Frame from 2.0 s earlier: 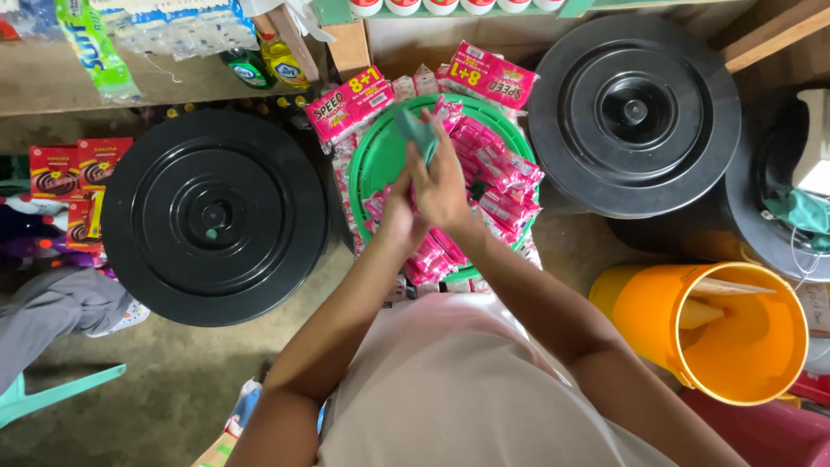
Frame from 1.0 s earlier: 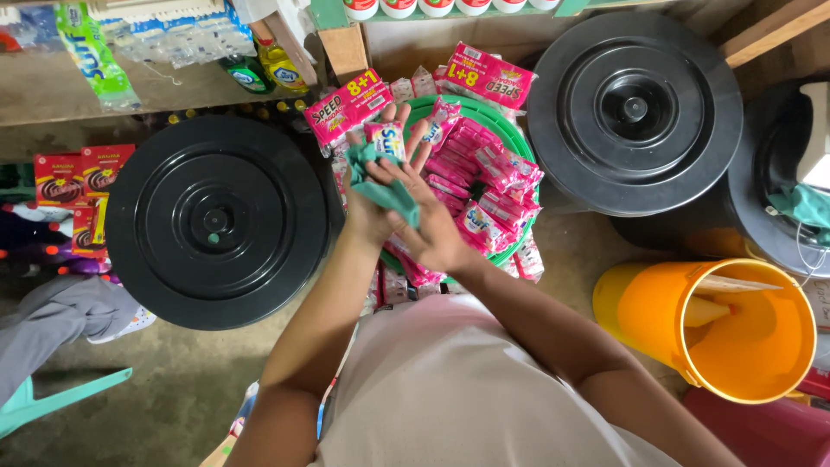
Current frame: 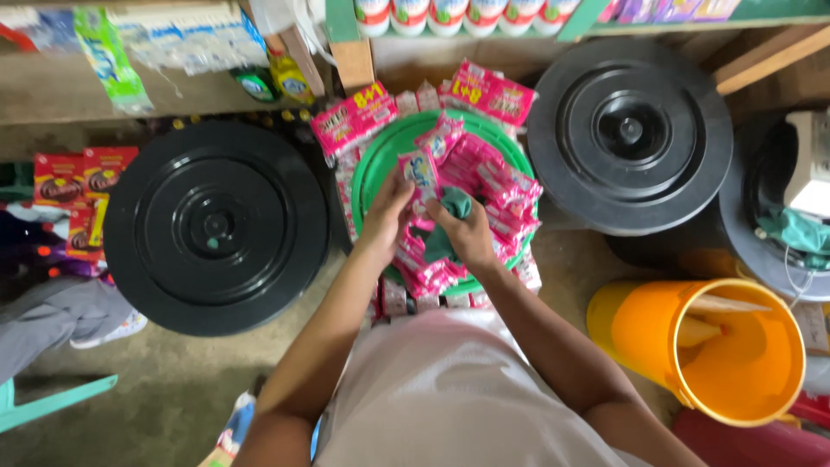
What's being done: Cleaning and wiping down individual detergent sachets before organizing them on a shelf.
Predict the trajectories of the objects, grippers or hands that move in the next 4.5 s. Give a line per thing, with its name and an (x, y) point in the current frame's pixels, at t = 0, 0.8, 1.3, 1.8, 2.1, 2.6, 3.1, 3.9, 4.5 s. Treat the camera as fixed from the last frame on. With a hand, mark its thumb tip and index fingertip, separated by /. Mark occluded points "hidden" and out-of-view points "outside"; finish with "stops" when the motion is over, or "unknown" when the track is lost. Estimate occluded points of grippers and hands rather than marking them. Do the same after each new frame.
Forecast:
green cleaning cloth: (449, 219) outside outside outside (512, 164) (551, 216) (536, 201) (491, 237) (463, 195)
pink Surf detergent sachet: (419, 179) outside outside outside hidden hidden hidden hidden hidden
pink Surf detergent sachet: hidden hidden hidden hidden hidden hidden hidden (442, 194) (472, 173)
left hand: (408, 182)/(407, 157) outside outside outside (430, 109)/(424, 87) (446, 222)/(438, 190) (441, 223)/(443, 205) (426, 178)/(429, 162) (435, 178)/(471, 166)
right hand: (432, 204)/(431, 206) outside outside outside (504, 126)/(507, 141) (533, 214)/(545, 218) (519, 201)/(538, 187) (488, 201)/(471, 204) (459, 237)/(463, 194)

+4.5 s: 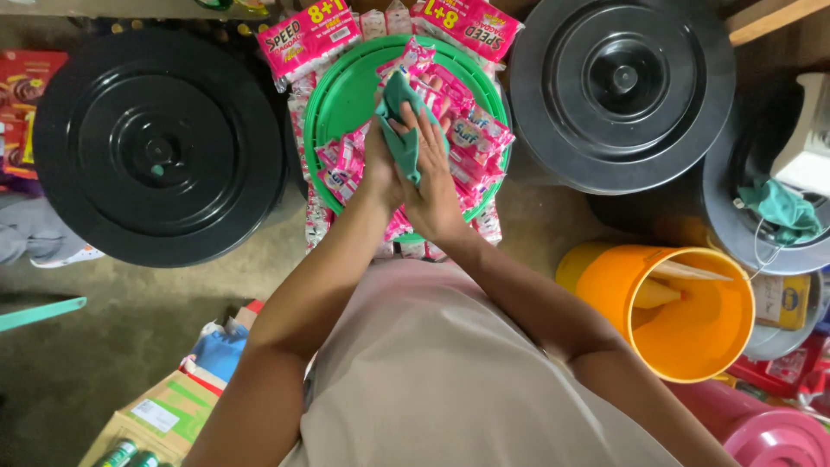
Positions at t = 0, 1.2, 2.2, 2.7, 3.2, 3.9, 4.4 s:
green cleaning cloth: (401, 123) (440, 100) (467, 176) (449, 138) (431, 156) (525, 121) (463, 171)
pink Surf detergent sachet: (421, 99) hidden (435, 105) (454, 100) (445, 110) (444, 148) (428, 114)
left hand: (377, 101)/(421, 89) (406, 118)/(437, 91) (407, 112)/(427, 111) (419, 99)/(455, 70) (416, 115)/(449, 80) (417, 120)/(456, 103) (414, 110)/(429, 99)
right hand: (395, 172)/(398, 123) (428, 147)/(452, 88) (479, 178)/(455, 149) (461, 176)/(456, 120) (433, 186)/(450, 128) (575, 106)/(538, 89) (446, 152)/(450, 154)

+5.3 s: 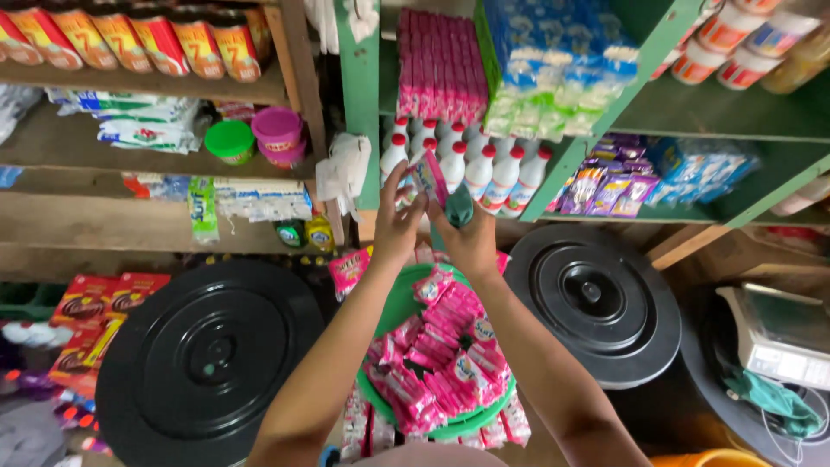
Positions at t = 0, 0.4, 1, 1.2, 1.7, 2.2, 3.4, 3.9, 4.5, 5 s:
green cleaning cloth: (458, 208) (418, 104) (436, 138) (431, 164) (443, 194) (443, 224) (486, 312) (500, 326) (452, 285) (458, 261)
pink Surf detergent sachet: (429, 178) (404, 82) (416, 68) hidden hidden hidden hidden hidden hidden hidden
pink Surf detergent sachet: hidden hidden hidden hidden hidden hidden hidden hidden (434, 314) (458, 312)
left hand: (421, 197)/(407, 167) (421, 115)/(400, 87) (427, 73)/(405, 60) (418, 51)/(400, 43) (425, 18)/(391, 4) (443, 47)/(390, 18) (396, 347)/(391, 321) (444, 384)/(395, 328) (411, 301)/(429, 289) (436, 292)/(453, 278)
right hand: (432, 207)/(446, 212) (410, 115)/(420, 97) (417, 138)/(428, 127) (415, 159)/(429, 147) (430, 190)/(437, 195) (430, 219)/(436, 223) (492, 289)/(476, 293) (501, 308)/(490, 299) (454, 292)/(440, 282) (462, 276)/(463, 247)

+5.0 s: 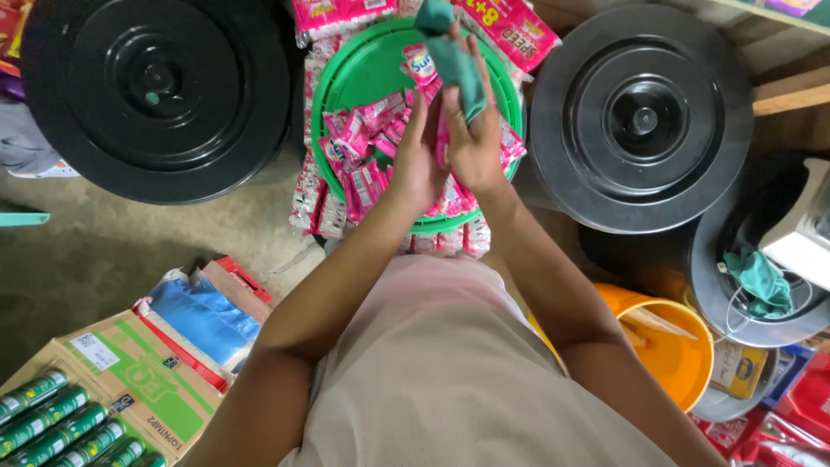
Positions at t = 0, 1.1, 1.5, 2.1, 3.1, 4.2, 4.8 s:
green cleaning cloth: (453, 58) (462, 79) (437, 104) (467, 157) (410, 148) (437, 120) (413, 137)
pink Surf detergent sachet: (440, 134) (445, 142) (433, 129) (414, 109) (433, 107) hidden hidden
left hand: (413, 98)/(451, 80) (414, 114)/(461, 94) (385, 108)/(429, 89) (388, 85)/(406, 52) (408, 83)/(449, 54) (411, 107)/(456, 84) (394, 90)/(438, 58)
right hand: (449, 87)/(471, 34) (427, 144)/(440, 83) (427, 151)/(421, 101) (491, 164)/(472, 137) (392, 196)/(390, 148) (415, 158)/(426, 106) (401, 185)/(399, 139)

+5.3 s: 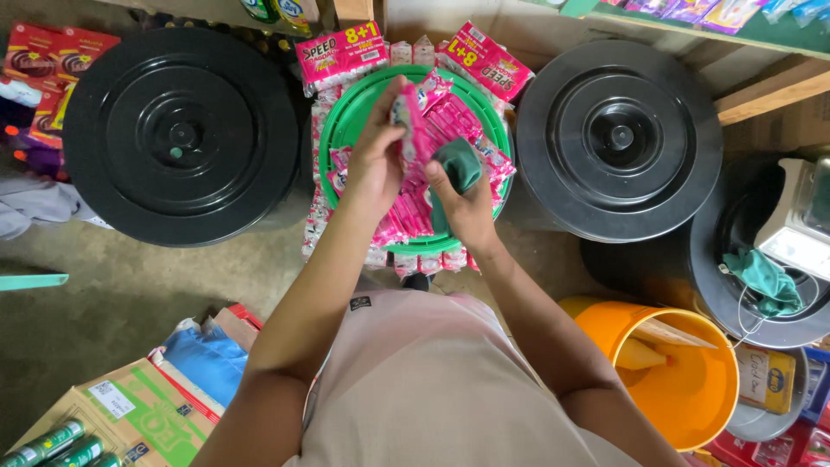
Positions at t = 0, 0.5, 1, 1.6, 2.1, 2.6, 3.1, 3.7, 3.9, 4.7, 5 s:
green cleaning cloth: (454, 178) (459, 166) outside outside outside (454, 53) (460, 67) (469, 143) (474, 153) (531, 166) (525, 156)
pink Surf detergent sachet: (412, 126) (428, 99) outside outside outside hidden hidden hidden hidden hidden hidden
left hand: (402, 126)/(400, 79) (417, 129)/(397, 72) outside outside outside outside outside (401, 61)/(407, 42) (403, 137)/(407, 123) (486, 212)/(503, 169) (480, 201)/(488, 167)
right hand: (430, 166)/(433, 166) (441, 143)/(445, 142) outside outside outside (432, 37)/(441, 53) (434, 54)/(439, 69) (485, 111)/(470, 117) (481, 131)/(474, 130) (537, 150)/(528, 143) (537, 135)/(521, 127)

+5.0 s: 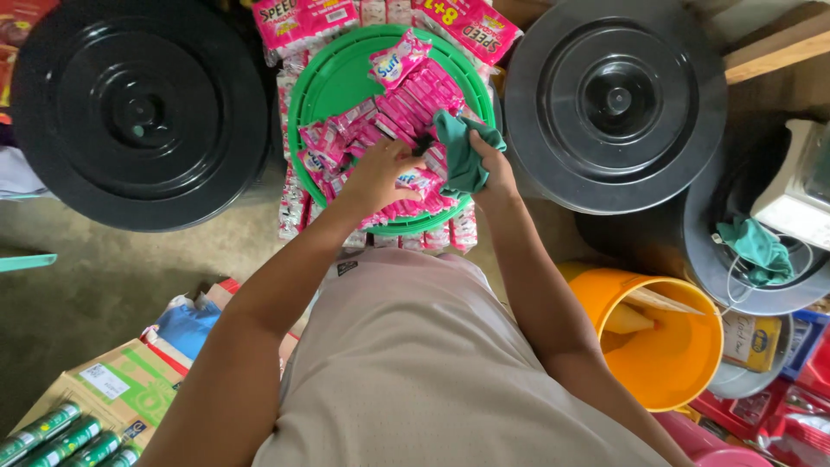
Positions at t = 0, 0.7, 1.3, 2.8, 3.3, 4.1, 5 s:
green cleaning cloth: (463, 152) (348, 100) (267, 64) outside (292, 5) (246, 66) (259, 27)
pink Surf detergent sachet: (416, 183) hidden hidden (323, 71) (329, 79) outside hidden
left hand: (417, 199)/(424, 164) (331, 64)/(369, 57) (268, 19)/outside (284, 18)/(326, 5) (291, 30)/(328, 18) outside (263, 29)/outside
right hand: (474, 129)/(458, 118) (339, 135)/(357, 82) (256, 103)/(266, 28) (266, 12)/outside (273, 14)/outside (245, 108)/(221, 47) (246, 75)/outside

